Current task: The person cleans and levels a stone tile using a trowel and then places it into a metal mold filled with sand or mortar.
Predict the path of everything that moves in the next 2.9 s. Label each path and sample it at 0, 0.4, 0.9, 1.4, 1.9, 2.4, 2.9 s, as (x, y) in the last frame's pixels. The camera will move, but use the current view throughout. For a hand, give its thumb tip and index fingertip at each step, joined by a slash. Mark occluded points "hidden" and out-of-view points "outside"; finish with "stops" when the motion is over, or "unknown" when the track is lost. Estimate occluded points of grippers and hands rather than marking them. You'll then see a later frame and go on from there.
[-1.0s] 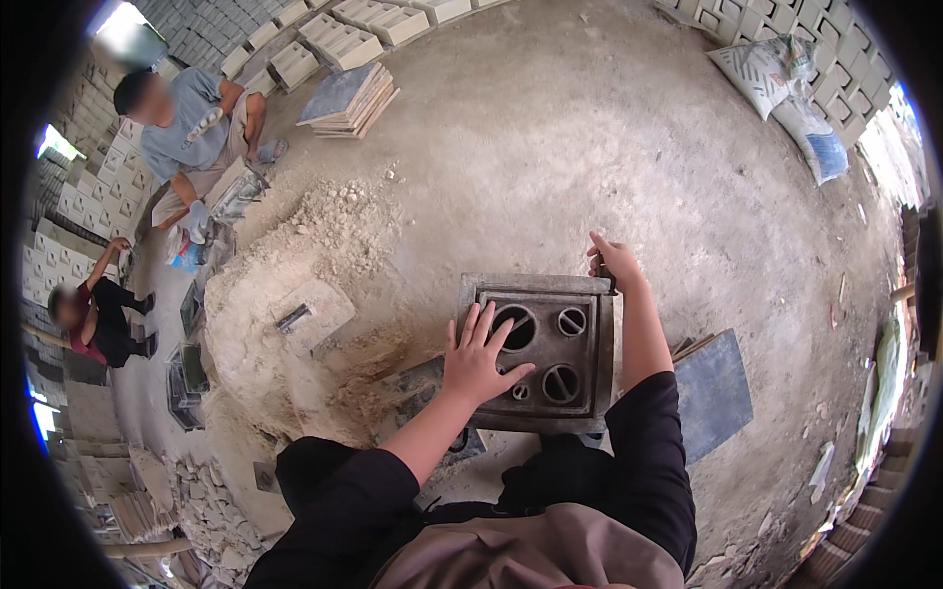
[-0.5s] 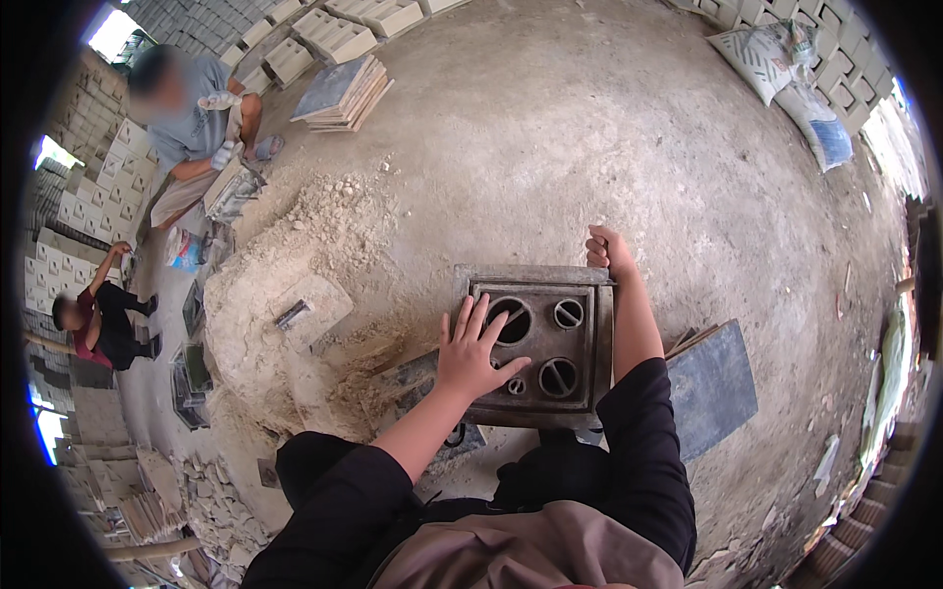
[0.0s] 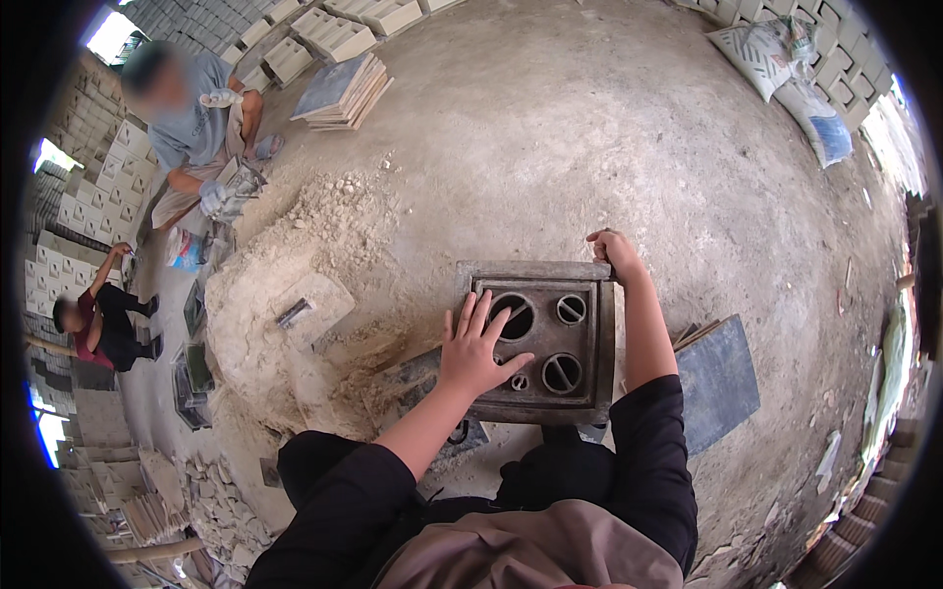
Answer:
left hand: (528, 357)/(506, 311) (530, 352)/(510, 308) (486, 409)/(454, 385) (491, 401)/(474, 387) (483, 410)/(492, 410) (484, 411)/(489, 409) (460, 362)/(451, 351)
right hand: (597, 237)/(592, 240) (619, 236)/(609, 243) (735, 367)/(726, 344) (495, 440)/(502, 402) (574, 376)/(590, 363) (576, 369)/(588, 359) (579, 366)/(591, 355)

